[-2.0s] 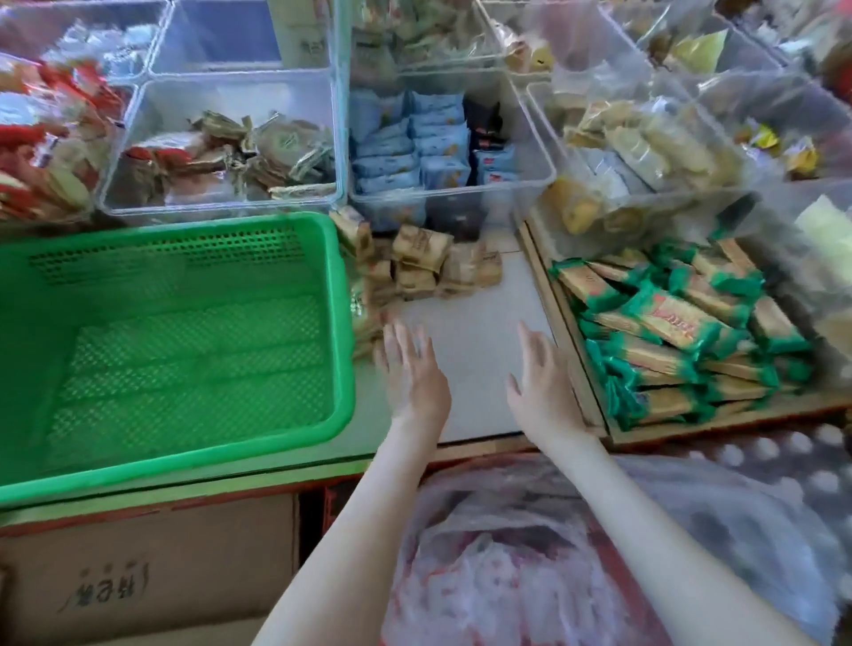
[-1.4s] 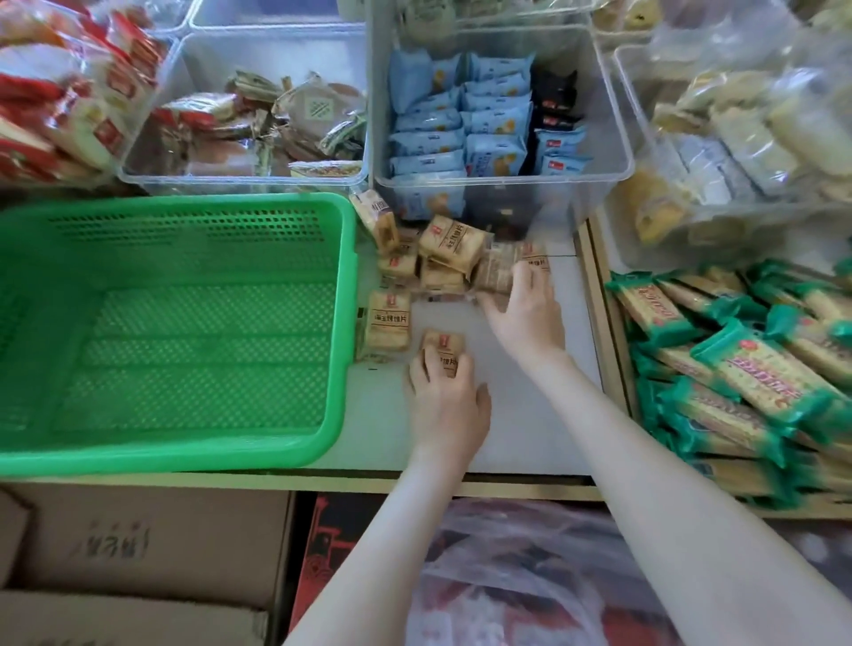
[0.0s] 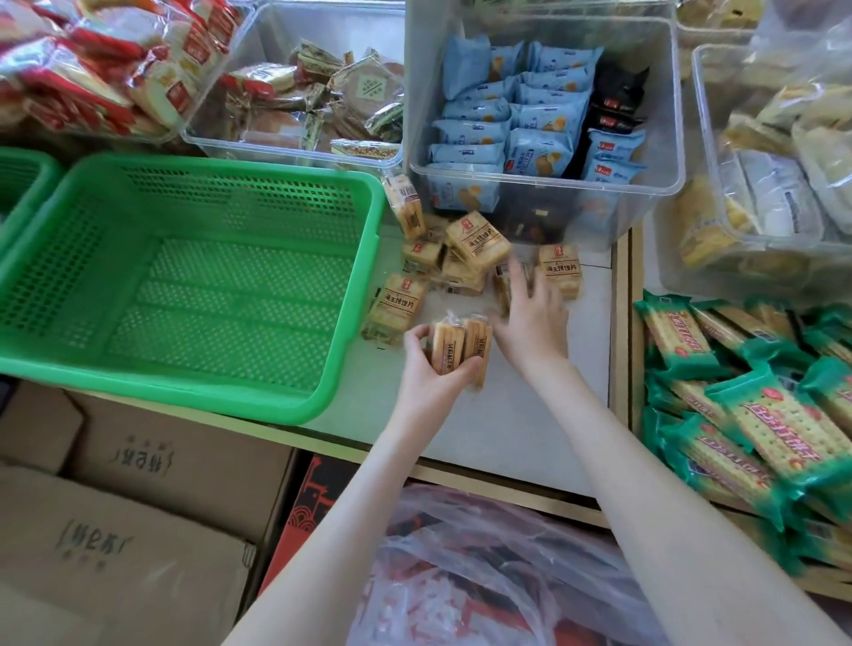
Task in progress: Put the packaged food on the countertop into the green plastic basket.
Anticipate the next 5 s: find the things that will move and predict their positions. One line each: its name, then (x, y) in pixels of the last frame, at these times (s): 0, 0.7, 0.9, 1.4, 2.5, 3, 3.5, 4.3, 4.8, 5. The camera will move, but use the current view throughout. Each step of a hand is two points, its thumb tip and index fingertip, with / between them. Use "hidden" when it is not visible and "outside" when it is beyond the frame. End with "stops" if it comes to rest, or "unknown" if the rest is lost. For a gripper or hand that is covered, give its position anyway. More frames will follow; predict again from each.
first bunch of tan biscuit packs: (459, 346) (472, 406) (429, 442) outside outside outside outside hidden hidden hidden
left hand: (476, 360)/(439, 328) (472, 432)/(433, 396) (433, 484)/(401, 439) outside outside outside outside (222, 543)/(251, 452) (429, 339)/(404, 280) (431, 336)/(409, 295)
right hand: (491, 307)/(517, 259) (502, 444)/(515, 380) (448, 502)/(464, 429) outside outside outside outside (282, 607)/(332, 547) (545, 419)/(589, 372) (544, 357)/(580, 316)

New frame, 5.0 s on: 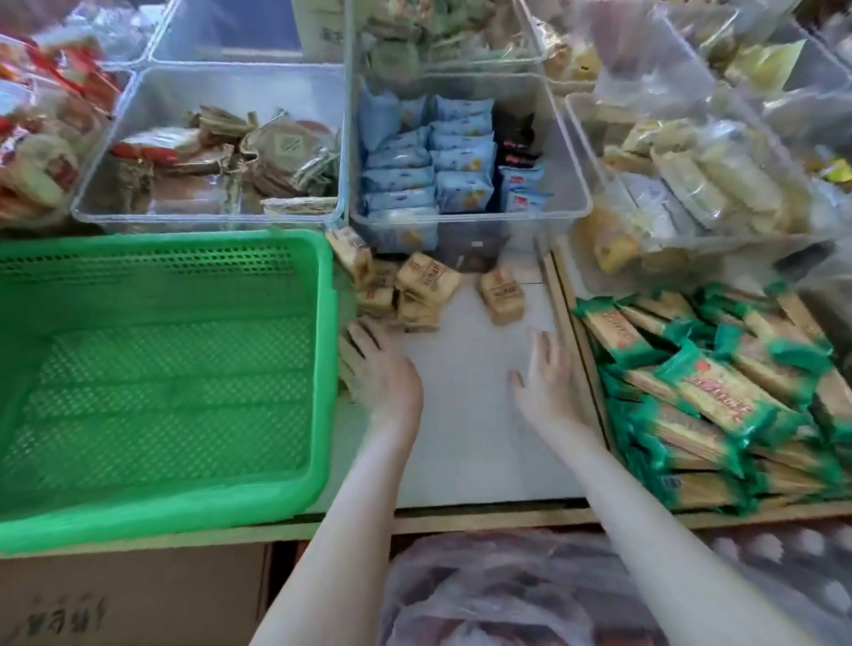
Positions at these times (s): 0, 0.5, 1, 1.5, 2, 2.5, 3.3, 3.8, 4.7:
second bunch of tan biscuit packs: hidden (385, 341) (476, 411) outside hidden outside outside outside outside
left hand: (403, 379)/(371, 342) (395, 405)/(396, 350) (468, 421)/(433, 360) outside outside outside outside outside (80, 564)/(147, 479)
right hand: (514, 374)/(535, 330) (488, 333)/(499, 289) (497, 417)/(523, 379) outside outside outside outside outside (251, 559)/(282, 484)

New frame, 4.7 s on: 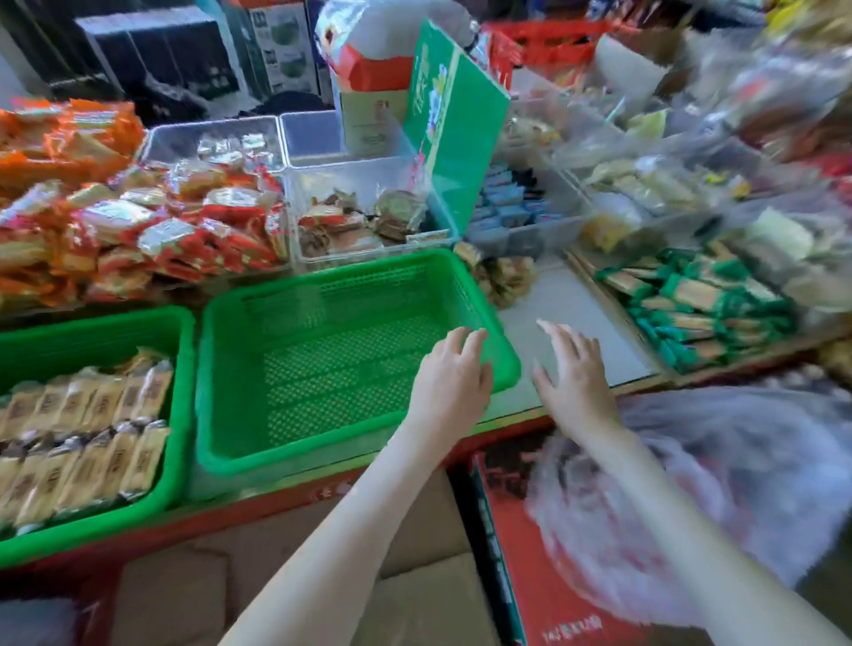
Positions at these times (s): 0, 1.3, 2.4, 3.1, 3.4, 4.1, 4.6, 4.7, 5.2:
third bunch of tan biscuit packs: (510, 276) (553, 273) (591, 296) (602, 404) (434, 489) (98, 352) (119, 354) (112, 354) (108, 355)
left hand: (483, 364)/(475, 342) (564, 288)/(544, 269) (595, 299)/(584, 270) (589, 441)/(608, 379) (395, 539)/(434, 465) outside (27, 412)/(41, 379) (22, 412)/(30, 382) (320, 389)/(310, 349)
right hand: (539, 364)/(543, 327) (572, 279)/(567, 268) (602, 287)/(587, 286) (588, 435)/(616, 392) (424, 548)/(428, 462) (86, 384)/(75, 328) (89, 368)/(95, 326) (87, 364)/(92, 325) (364, 369)/(363, 327)

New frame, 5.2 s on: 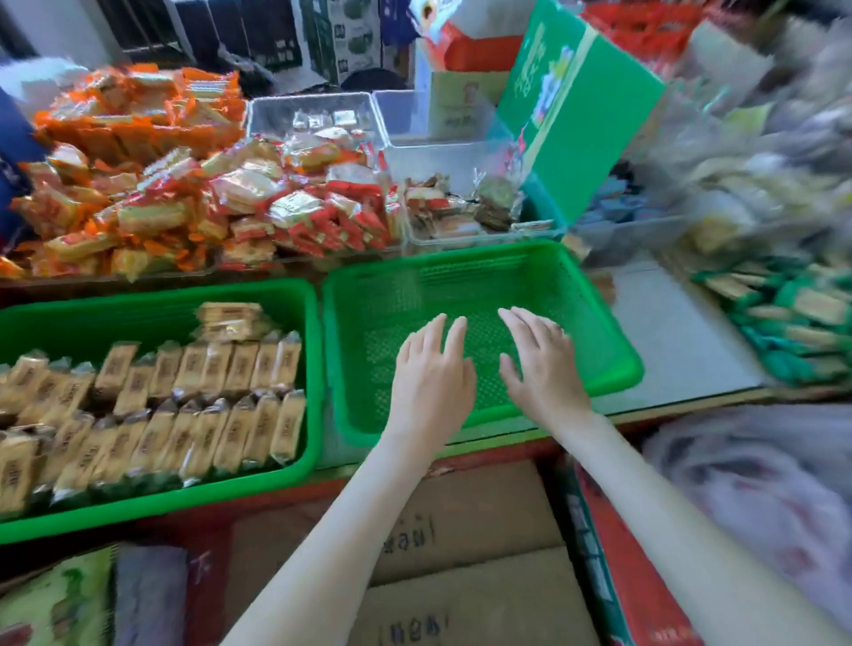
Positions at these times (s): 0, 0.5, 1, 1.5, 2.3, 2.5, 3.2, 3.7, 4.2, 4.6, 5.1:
fourth bunch of tan biscuit packs: (576, 246) (576, 246) (576, 246) (576, 246) (601, 252) (632, 250) (657, 296) (825, 340) outside outside (93, 358)
left hand: (462, 372)/(453, 332) (700, 380)/(684, 345) (625, 296)/(606, 271) (627, 296)/(625, 277) (617, 268)/(602, 246) (633, 264)/(621, 247) (646, 302)/(623, 297) (767, 360)/(764, 353) (784, 581)/(743, 516) outside/(432, 578) (54, 391)/(34, 351)
right hand: (504, 356)/(503, 314) (773, 380)/(776, 340) (690, 319)/(684, 292) (653, 288)/(651, 271) (634, 240)/(603, 247) (662, 255)/(634, 259) (649, 319)/(662, 294) (807, 369)/(820, 324) (761, 624)/(788, 512) outside/(398, 540) (153, 382)/(162, 319)

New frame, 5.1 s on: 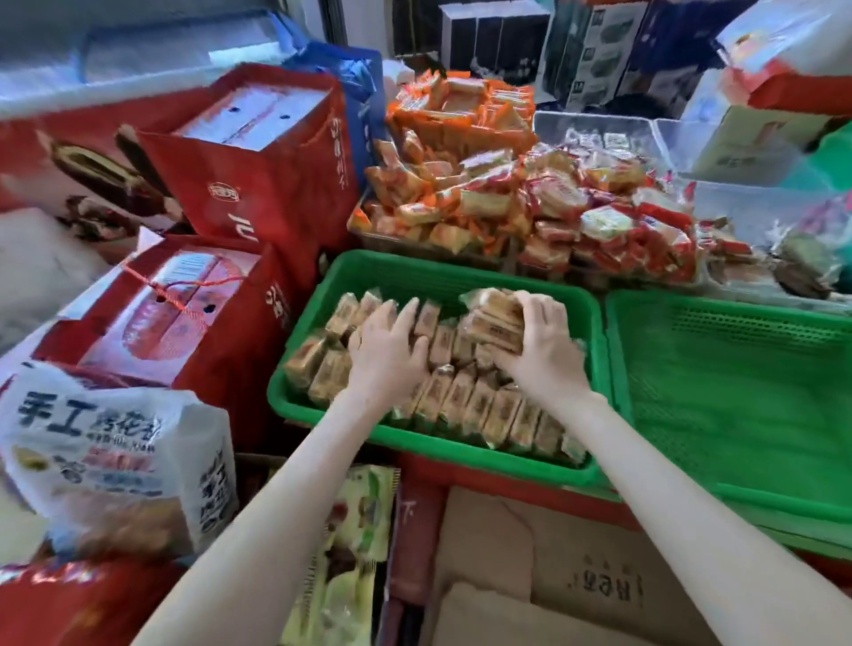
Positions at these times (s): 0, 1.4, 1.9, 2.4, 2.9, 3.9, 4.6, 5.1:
fourth bunch of tan biscuit packs: (494, 320) (463, 307) stops
fifth bunch of tan biscuit packs: outside outside outside outside outside outside (784, 490) (412, 269)
left hand: (421, 332)/(409, 295) outside outside outside outside outside (668, 433)/(628, 409) (400, 320)/(381, 288)
right hand: (490, 350)/(515, 299) outside outside outside outside outside (769, 540)/(782, 457) (411, 294)/(425, 251)

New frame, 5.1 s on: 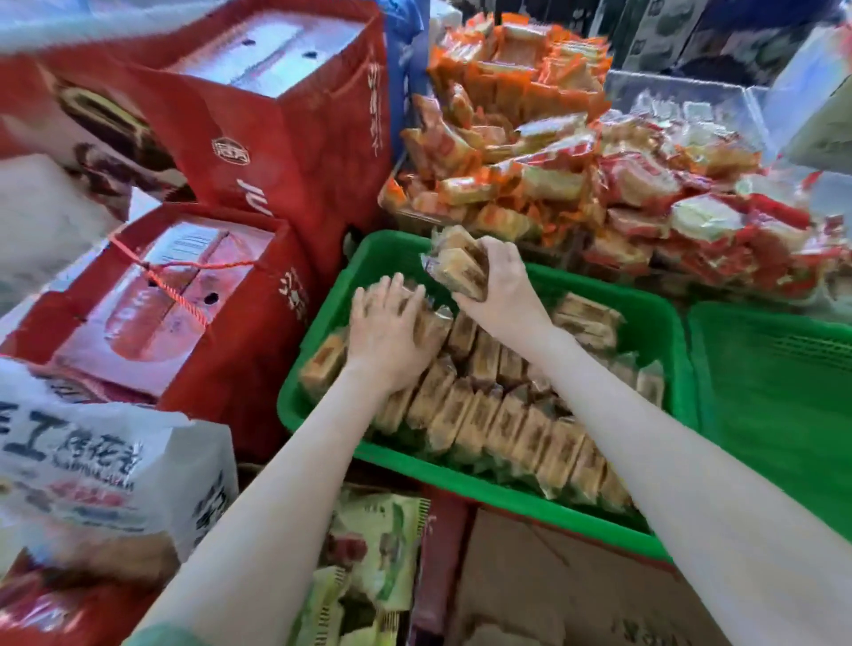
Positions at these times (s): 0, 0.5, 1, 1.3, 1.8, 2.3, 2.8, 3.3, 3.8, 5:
fifth bunch of tan biscuit packs: (459, 262) (442, 287) (451, 288) (451, 288) hidden hidden hidden hidden hidden hidden
left hand: (439, 324)/(417, 281) (430, 323)/(410, 279) (655, 429)/(643, 369) outside outside outside outside outside outside outside
right hand: (456, 293)/(476, 241) (445, 303)/(454, 257) (686, 425)/(706, 370) outside outside outside outside outside outside outside

